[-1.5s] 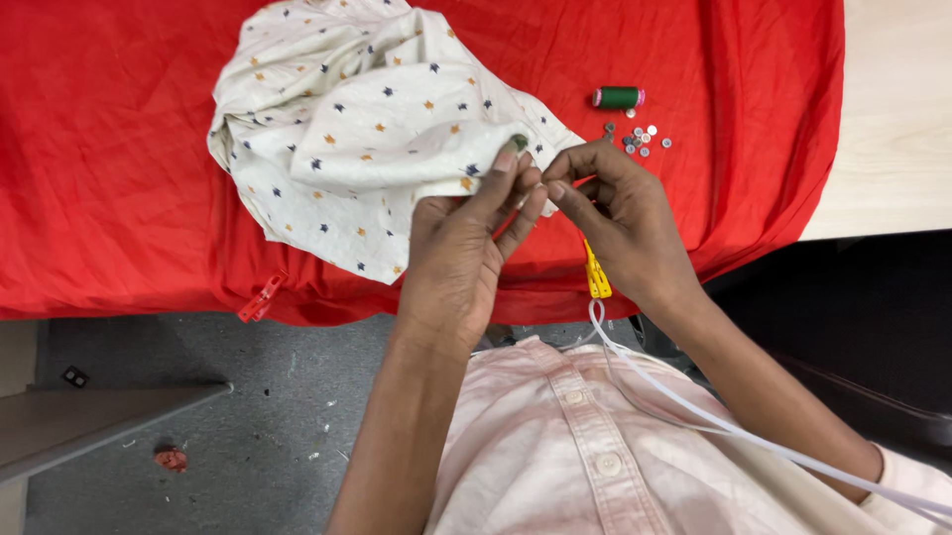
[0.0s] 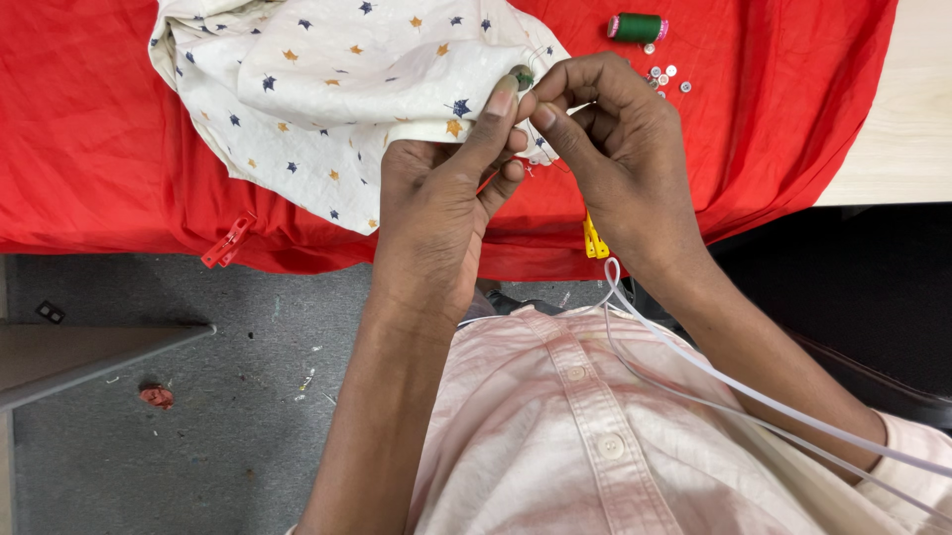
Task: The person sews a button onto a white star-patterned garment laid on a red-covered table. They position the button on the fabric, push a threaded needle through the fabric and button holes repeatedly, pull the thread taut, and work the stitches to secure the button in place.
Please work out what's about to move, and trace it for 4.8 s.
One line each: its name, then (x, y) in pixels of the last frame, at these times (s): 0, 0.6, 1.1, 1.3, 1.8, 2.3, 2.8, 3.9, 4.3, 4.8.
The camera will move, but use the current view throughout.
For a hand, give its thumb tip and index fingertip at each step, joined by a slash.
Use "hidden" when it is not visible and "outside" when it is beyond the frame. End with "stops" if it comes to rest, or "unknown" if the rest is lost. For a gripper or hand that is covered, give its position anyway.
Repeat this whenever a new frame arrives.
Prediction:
white star-patterned garment: (339, 74) (336, 73) (332, 76) (333, 78) (334, 81) (331, 80) (334, 76) (345, 73) (352, 75) (366, 49)
dark button with green stitches: (521, 77) (524, 73) (517, 76) (515, 75) (513, 73) (519, 73) (522, 69) (528, 75) (520, 78) (537, 94)
left hand: (503, 106)/(521, 108) (501, 106)/(519, 94) (496, 111)/(511, 94) (496, 107)/(507, 90) (495, 104)/(506, 89) (500, 101)/(515, 87) (505, 102)/(520, 84) (513, 102)/(524, 82) (507, 96)/(514, 83) (533, 108)/(535, 97)
right hand: (539, 113)/(537, 98) (534, 113)/(537, 100) (534, 110)/(536, 97) (532, 108)/(534, 96) (534, 107)/(536, 93) (531, 105)/(535, 89) (535, 103)/(539, 84) (536, 100)/(542, 82) (549, 118)/(582, 57) (555, 94)/(564, 72)

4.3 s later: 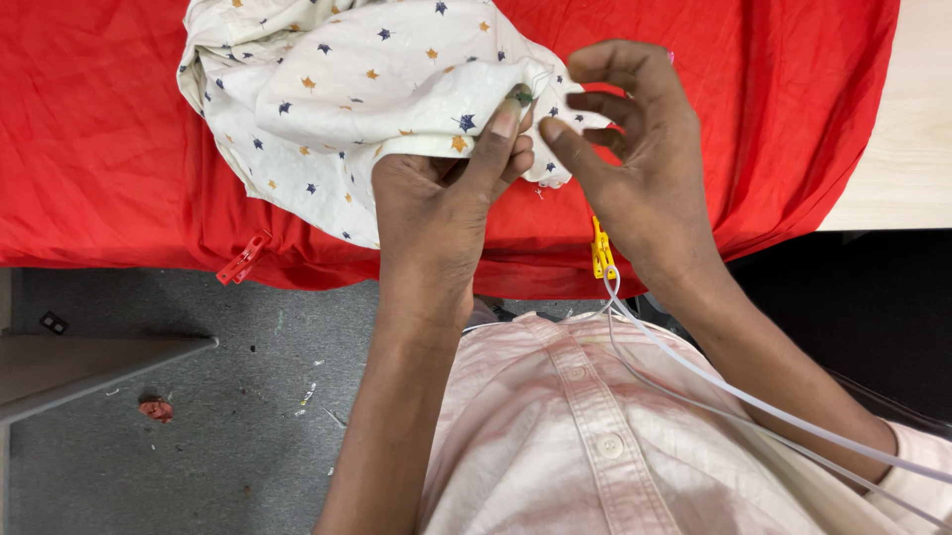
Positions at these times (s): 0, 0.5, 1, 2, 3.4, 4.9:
white star-patterned garment: (360, 95) (373, 70) (398, 55) (414, 68) (442, 85) (404, 87)
dark button with green stitches: (521, 97) (537, 111) (531, 110) (521, 108) (514, 124) (506, 81)
threaded sewing needle: (533, 101) (540, 105) (599, 58) outside (659, 233) hidden
left hand: (508, 114)/(515, 102) (534, 125)/(535, 114) (554, 103)/(556, 102) (515, 123)/(511, 119) (506, 136)/(506, 135) (500, 104)/(508, 88)
right hand: (549, 134)/(581, 77) (555, 112)/(563, 91) (608, 54)/(613, 52) (904, 1)/(895, 5) (670, 250)/(653, 226) (565, 153)/(541, 92)

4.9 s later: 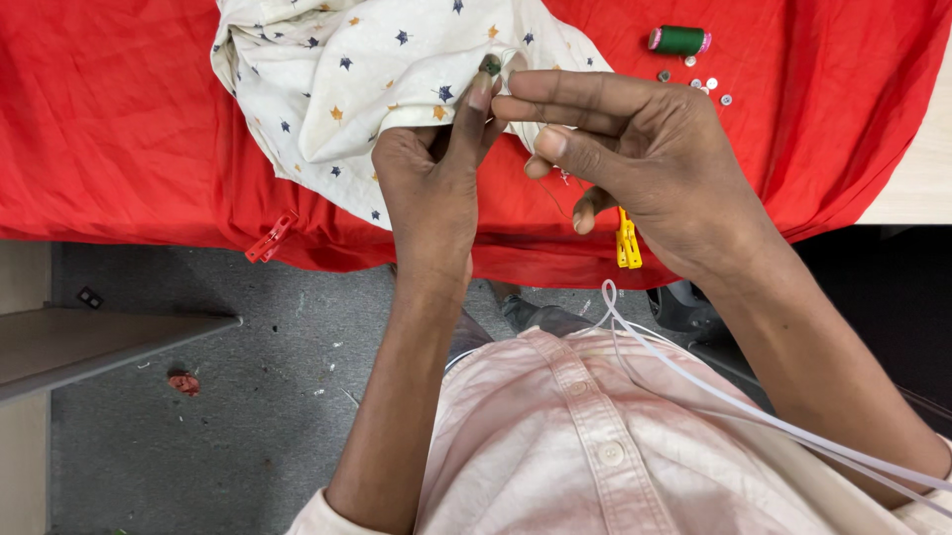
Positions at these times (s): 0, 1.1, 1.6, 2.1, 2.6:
white star-patterned garment: (384, 71) (375, 82) (379, 91) (367, 81) (358, 73)
dark button with green stitches: (489, 65) hidden (514, 88) (482, 59) (475, 48)
threaded sewing needle: hidden hidden hidden (495, 68) (473, 36)
left hand: (481, 89)/(493, 73) (492, 107)/(505, 97) (501, 112)/(514, 100) (461, 96)/(484, 83) (452, 91)/(476, 74)
right hand: (542, 139)/(522, 77) (553, 89)/(517, 71) (530, 101)/(528, 118) (549, 64)/(527, 53) (505, 92)/(505, 66)

